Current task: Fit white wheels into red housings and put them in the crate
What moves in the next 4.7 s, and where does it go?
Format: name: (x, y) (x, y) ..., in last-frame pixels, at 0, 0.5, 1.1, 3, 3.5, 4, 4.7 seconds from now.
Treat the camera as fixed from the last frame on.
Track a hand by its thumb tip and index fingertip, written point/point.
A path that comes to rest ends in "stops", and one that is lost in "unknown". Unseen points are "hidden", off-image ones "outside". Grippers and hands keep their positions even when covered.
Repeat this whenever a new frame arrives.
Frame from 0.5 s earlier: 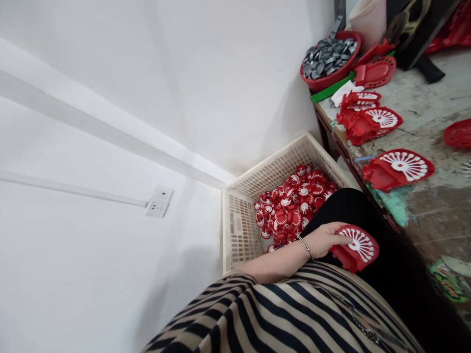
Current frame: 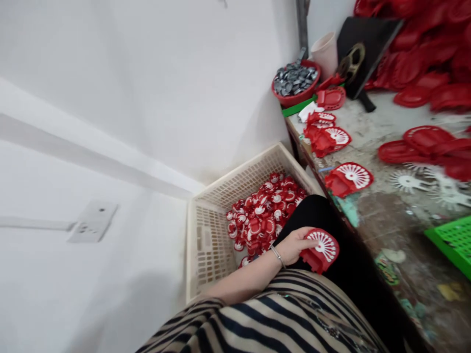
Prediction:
red housing with white spokes: (319, 250) (316, 248) (313, 248) (314, 251) (312, 252) (313, 251) (337, 254)
white spoked plastic wheel: (405, 182) (405, 182) (405, 182) (405, 182) (408, 175) (454, 166) (342, 249)
left hand: (322, 244)/(321, 234) (317, 236)/(319, 232) (310, 229)/(314, 230) (313, 238)/(319, 234) (313, 239)/(319, 234) (314, 240)/(317, 235) (320, 226)/(336, 228)

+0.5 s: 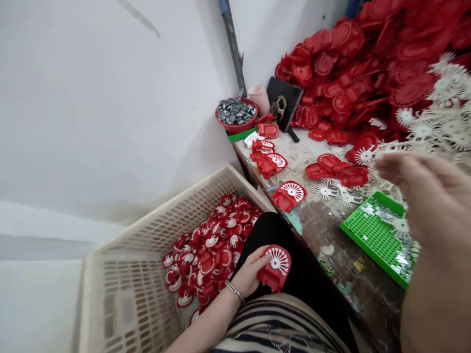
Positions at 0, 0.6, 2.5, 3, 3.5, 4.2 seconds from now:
red housing with white spokes: (274, 268) (271, 268) (273, 272) (271, 273) (271, 272) (290, 267)
white spoked plastic wheel: (325, 191) (325, 191) (325, 191) (324, 188) (342, 180) (293, 261)
left hand: (273, 255)/(274, 250) (266, 249)/(270, 249) (270, 258)/(275, 251) (270, 259)/(275, 252) (271, 260)/(274, 253) (272, 245)/(286, 241)
right hand: (388, 164)/(375, 161) (388, 210)/(385, 205) (406, 176)/(404, 178) (318, 197)/(323, 197) (351, 179)/(345, 184) (305, 265)/(299, 250)

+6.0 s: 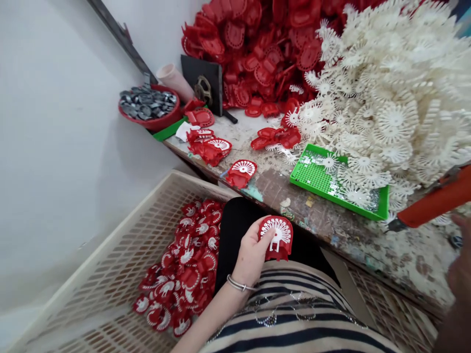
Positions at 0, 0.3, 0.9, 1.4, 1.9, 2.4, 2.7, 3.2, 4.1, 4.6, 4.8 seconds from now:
red housing with white spokes: (276, 238) (276, 243) (279, 251) (279, 250) (276, 244) (276, 240) (276, 238) (281, 240) (326, 208) (324, 211) (323, 211)
white spoked plastic wheel: (278, 234) (278, 238) (281, 246) (281, 246) (277, 241) (277, 238) (277, 237) (281, 238) (325, 209) (323, 211) (322, 212)
orange electric screwdriver: (438, 201) (440, 190) (439, 193) (446, 162) (359, 121) (361, 124) (360, 126) (388, 109) (413, 110) (411, 113) (412, 115)
left hand: (275, 229)/(271, 219) (275, 232)/(273, 224) (279, 240)/(277, 232) (280, 238)/(280, 230) (276, 232)/(276, 226) (276, 229)/(274, 224) (277, 229)/(275, 224) (282, 231)/(281, 224) (326, 207)/(334, 196) (324, 210)/(331, 197) (323, 211)/(332, 198)

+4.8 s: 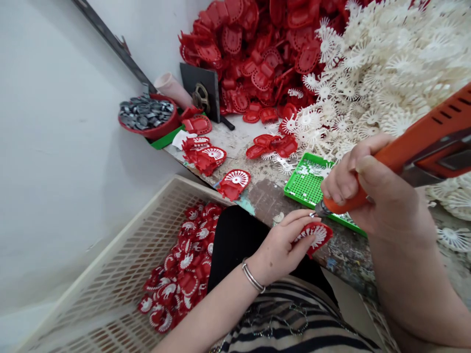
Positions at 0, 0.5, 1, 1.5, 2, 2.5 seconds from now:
red housing with white spokes: (313, 237) (314, 242) (302, 237) (303, 240) stops
white spoked plastic wheel: (315, 234) (315, 239) (303, 232) (302, 232) stops
orange electric screwdriver: (411, 152) (423, 153) (426, 172) (396, 175) (383, 179) (371, 183)
left hand: (313, 237)/(324, 222) (316, 240)/(325, 224) (304, 224)/(304, 216) (305, 222)/(306, 220) (303, 223)/(304, 221) (303, 223)/(303, 223)
right hand: (351, 160)/(360, 175) (352, 166)/(363, 178) (401, 173)/(394, 180) (356, 188)/(351, 190) unknown

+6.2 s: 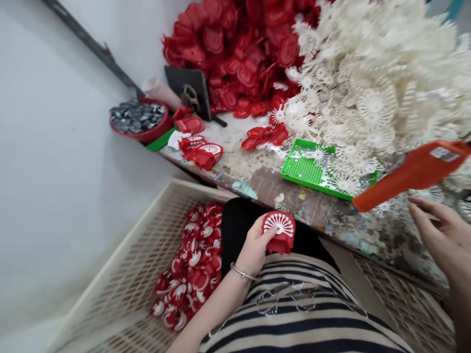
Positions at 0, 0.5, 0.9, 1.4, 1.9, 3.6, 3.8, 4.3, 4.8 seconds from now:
red housing with white spokes: (278, 232) (262, 238) (239, 245) (234, 243) (233, 232) hidden (228, 238) stops
white spoked plastic wheel: hidden hidden (263, 149) (272, 142) (252, 187) (260, 245) (249, 232) stops
left hand: (279, 226)/(276, 215) (269, 230)/(268, 220) (249, 235)/(252, 226) (246, 234)/(251, 225) (240, 226)/(243, 216) unknown
right hand: (403, 210)/(403, 204) (323, 222)/(322, 224) (265, 153)/(265, 151) (269, 141)/(273, 142) (256, 178)/(249, 176) (260, 258)/(251, 241) (246, 251)/(241, 224) (251, 239)/(243, 215) (253, 240)/(243, 221)

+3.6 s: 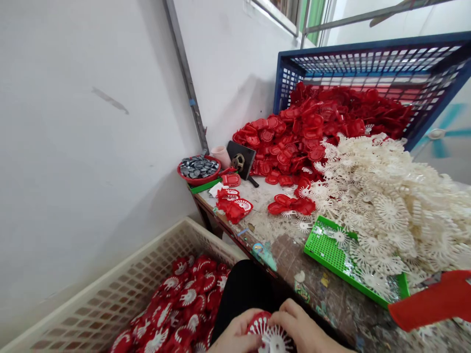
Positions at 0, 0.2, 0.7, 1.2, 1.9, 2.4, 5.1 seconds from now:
red housing with white spokes: hidden (267, 315) (269, 311) (269, 315) (272, 318) (278, 328) (291, 323)
white spoked plastic wheel: (275, 340) (272, 313) (269, 305) (270, 309) (274, 310) (279, 322) (293, 319)
orange electric screwdriver: (436, 302) (436, 302) (436, 302) (436, 302) (436, 302) (459, 302) (370, 207)
right hand: outside/(264, 330) (266, 345)/(265, 300) (270, 325)/(268, 287) (273, 328)/(267, 295) (305, 332)/(308, 291) (451, 302)/(435, 280) (345, 211)/(350, 209)

